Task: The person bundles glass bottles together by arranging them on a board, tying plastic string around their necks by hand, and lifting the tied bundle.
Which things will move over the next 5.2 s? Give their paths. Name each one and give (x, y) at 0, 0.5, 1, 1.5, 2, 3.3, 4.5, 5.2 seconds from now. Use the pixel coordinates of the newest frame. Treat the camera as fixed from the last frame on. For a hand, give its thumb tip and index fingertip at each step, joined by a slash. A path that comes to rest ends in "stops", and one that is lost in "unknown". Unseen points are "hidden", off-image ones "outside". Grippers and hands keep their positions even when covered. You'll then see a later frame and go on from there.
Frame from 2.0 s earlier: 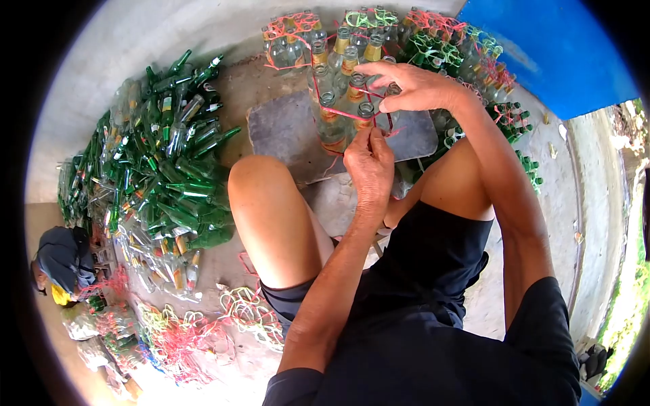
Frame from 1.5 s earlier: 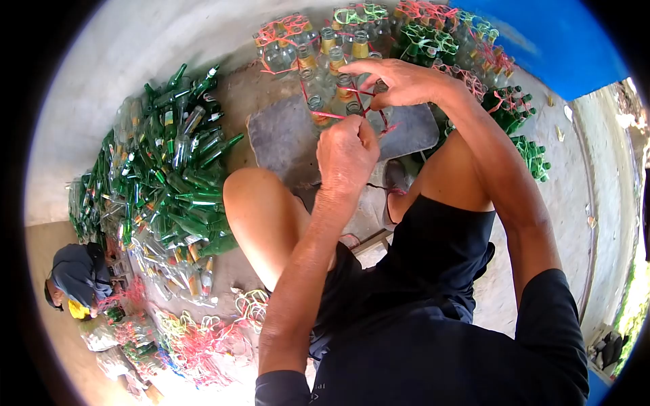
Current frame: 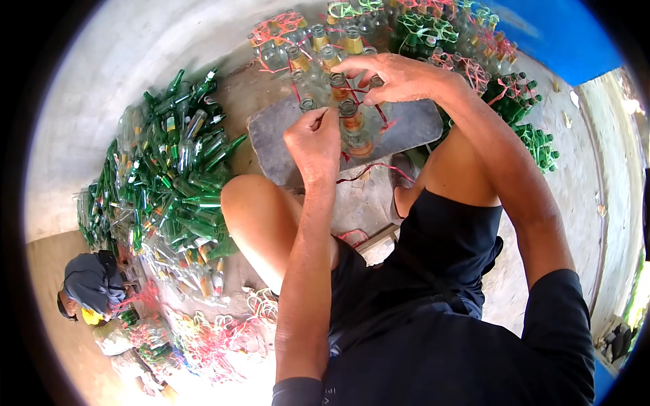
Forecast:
red plastic string: (337, 112) (332, 114) (332, 116) (332, 115) (312, 115) (323, 111) (331, 107) (334, 106)
right hand: (371, 97)/(335, 70) (370, 94)/(339, 63) (288, 400)/(266, 387) (197, 393)/(205, 382) (313, 158)/(303, 150) (361, 89)/(335, 98) (344, 67)/(347, 62) (340, 59)/(341, 56)

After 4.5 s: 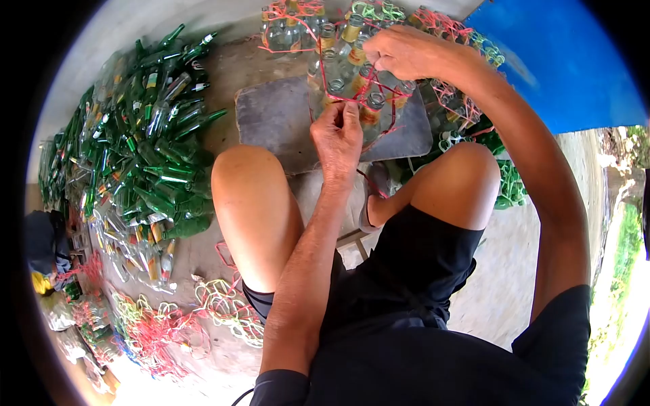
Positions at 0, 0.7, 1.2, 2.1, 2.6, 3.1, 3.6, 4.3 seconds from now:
bundle of clear glass bottles: (355, 83) (355, 83) (355, 83) (361, 82) (360, 76) stops
left hand: (353, 101)/(356, 107) (356, 101)/(357, 105) (355, 104)/(359, 109) (344, 106)/(339, 106) (344, 88)/(338, 91) (344, 73)/(337, 71) (328, 77)/(323, 74) (325, 82)/(323, 85)
right hand: (382, 64)/(387, 61) (378, 56)/(381, 53) (384, 52)/(383, 57) (370, 111)/(379, 99) (374, 113)/(378, 98) (374, 113)/(375, 96) (374, 112)/(378, 96) (368, 114)/(382, 101)

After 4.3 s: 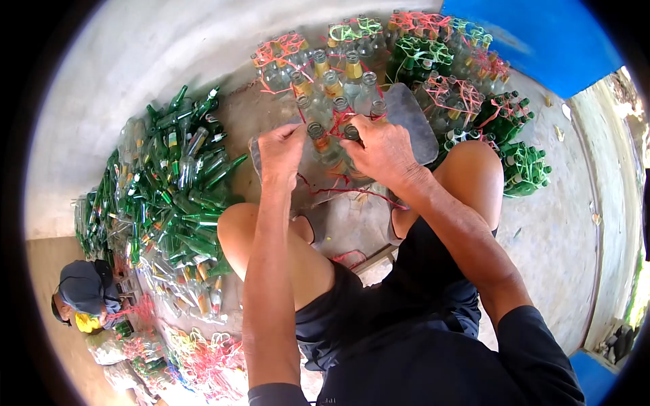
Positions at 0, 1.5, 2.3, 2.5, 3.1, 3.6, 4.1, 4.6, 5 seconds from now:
red plastic string: (327, 133) (344, 133) (343, 131) (342, 131) (340, 130) (343, 127) stops
left hand: (305, 124)/(306, 126) (345, 139)/(345, 137) (342, 133)/(343, 133) (342, 131)/(343, 133) (337, 131)/(339, 137) (341, 126)/(346, 138) (341, 125)/(346, 132) stops
right hand: (346, 144)/(356, 129) (386, 111)/(374, 94) (361, 115)/(344, 126) (360, 116)/(344, 128) (366, 113)/(344, 126) (362, 103)/(359, 99) (363, 83)/(368, 78) (356, 80)/(357, 77) (349, 77)/(349, 83)

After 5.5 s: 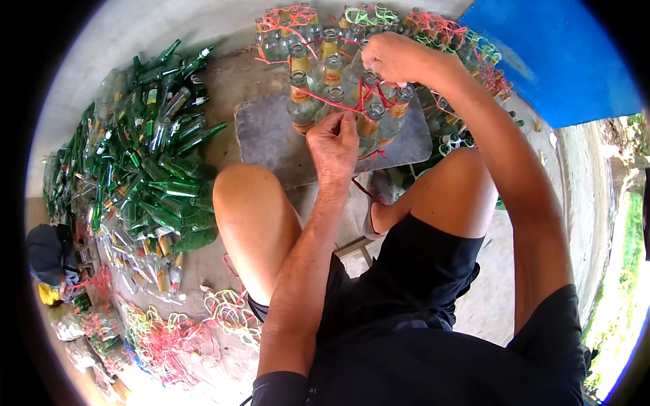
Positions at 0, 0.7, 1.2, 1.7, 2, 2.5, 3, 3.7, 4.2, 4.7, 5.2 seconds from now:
bundle of clear glass bottles: (347, 89) (350, 93) (361, 93) (361, 93) (362, 94) (355, 95) (345, 94) (336, 101) stops
red plastic string: (357, 111) (347, 110) (353, 106) (340, 106) (336, 105) (331, 105) (324, 103) (319, 99) (320, 97) (321, 92) (322, 91)
left hand: (349, 116)/(354, 121) (343, 114)/(339, 116) (335, 83)/(327, 87) (332, 82)/(315, 85) (316, 86)/(313, 89) (314, 97)/(311, 91) (312, 106)/(313, 103) (317, 101)/(315, 100) (317, 98)/(316, 100) (320, 94)/(322, 96) (321, 93)/(326, 97)
right hand: (377, 62)/(374, 66) (369, 118)/(376, 110) (370, 119)/(376, 111) (370, 119)/(375, 111) (369, 120)/(377, 114) (367, 118)/(375, 110) (365, 106)/(368, 100) (356, 95)/(318, 97) (360, 91)/(323, 99) (348, 77)/(343, 73) (352, 59)/(362, 57)

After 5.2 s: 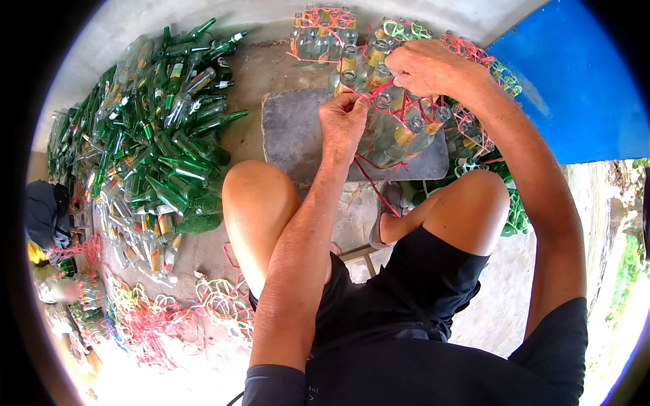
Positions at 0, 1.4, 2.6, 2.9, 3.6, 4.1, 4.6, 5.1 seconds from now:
red plastic string: (368, 96) (367, 98) (361, 101) (365, 99) (349, 96) (348, 96) (354, 100) (362, 113)
left hand: (366, 98)/(369, 103) (364, 98)/(367, 110) (344, 93)/(342, 94) (349, 79)/(343, 78) (339, 70)/(333, 66) (334, 78)/(327, 77) (335, 81)/(330, 80) (343, 113)/(341, 109)
right hand: (403, 73)/(411, 72) (386, 55)/(382, 58) (385, 112)/(390, 97) (384, 114)/(391, 99) (386, 114)/(388, 97) (396, 126)/(399, 107) (407, 135)/(420, 126) (429, 127)/(434, 109)

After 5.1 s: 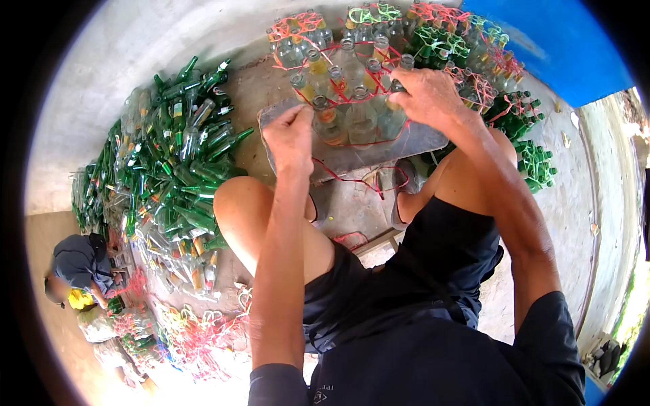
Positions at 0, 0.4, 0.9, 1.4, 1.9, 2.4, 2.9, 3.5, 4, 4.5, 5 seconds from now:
red plastic string: (327, 104) (334, 115) (331, 115) (326, 112) (325, 108) (329, 106) (331, 104) (332, 105) (325, 109) stops
left hand: (308, 109)/(308, 106) (330, 120)/(332, 117) (328, 118)/(330, 114) (327, 112)/(327, 112) (327, 106)/(330, 113) (327, 104)/(333, 110) (330, 104)/(336, 108) (327, 106)/(337, 109) (316, 115)/(321, 115) (311, 115)/(314, 116) (306, 107)/(303, 108)
right hand: (395, 97)/(396, 79) (407, 81)/(398, 66) (367, 81)/(347, 81) (346, 99)/(326, 110) (349, 93)/(338, 105) (350, 87)/(352, 83) (357, 66)/(361, 61) (344, 58)/(346, 56) (343, 61)/(341, 59) (337, 113)/(339, 82) (341, 114)/(340, 81)

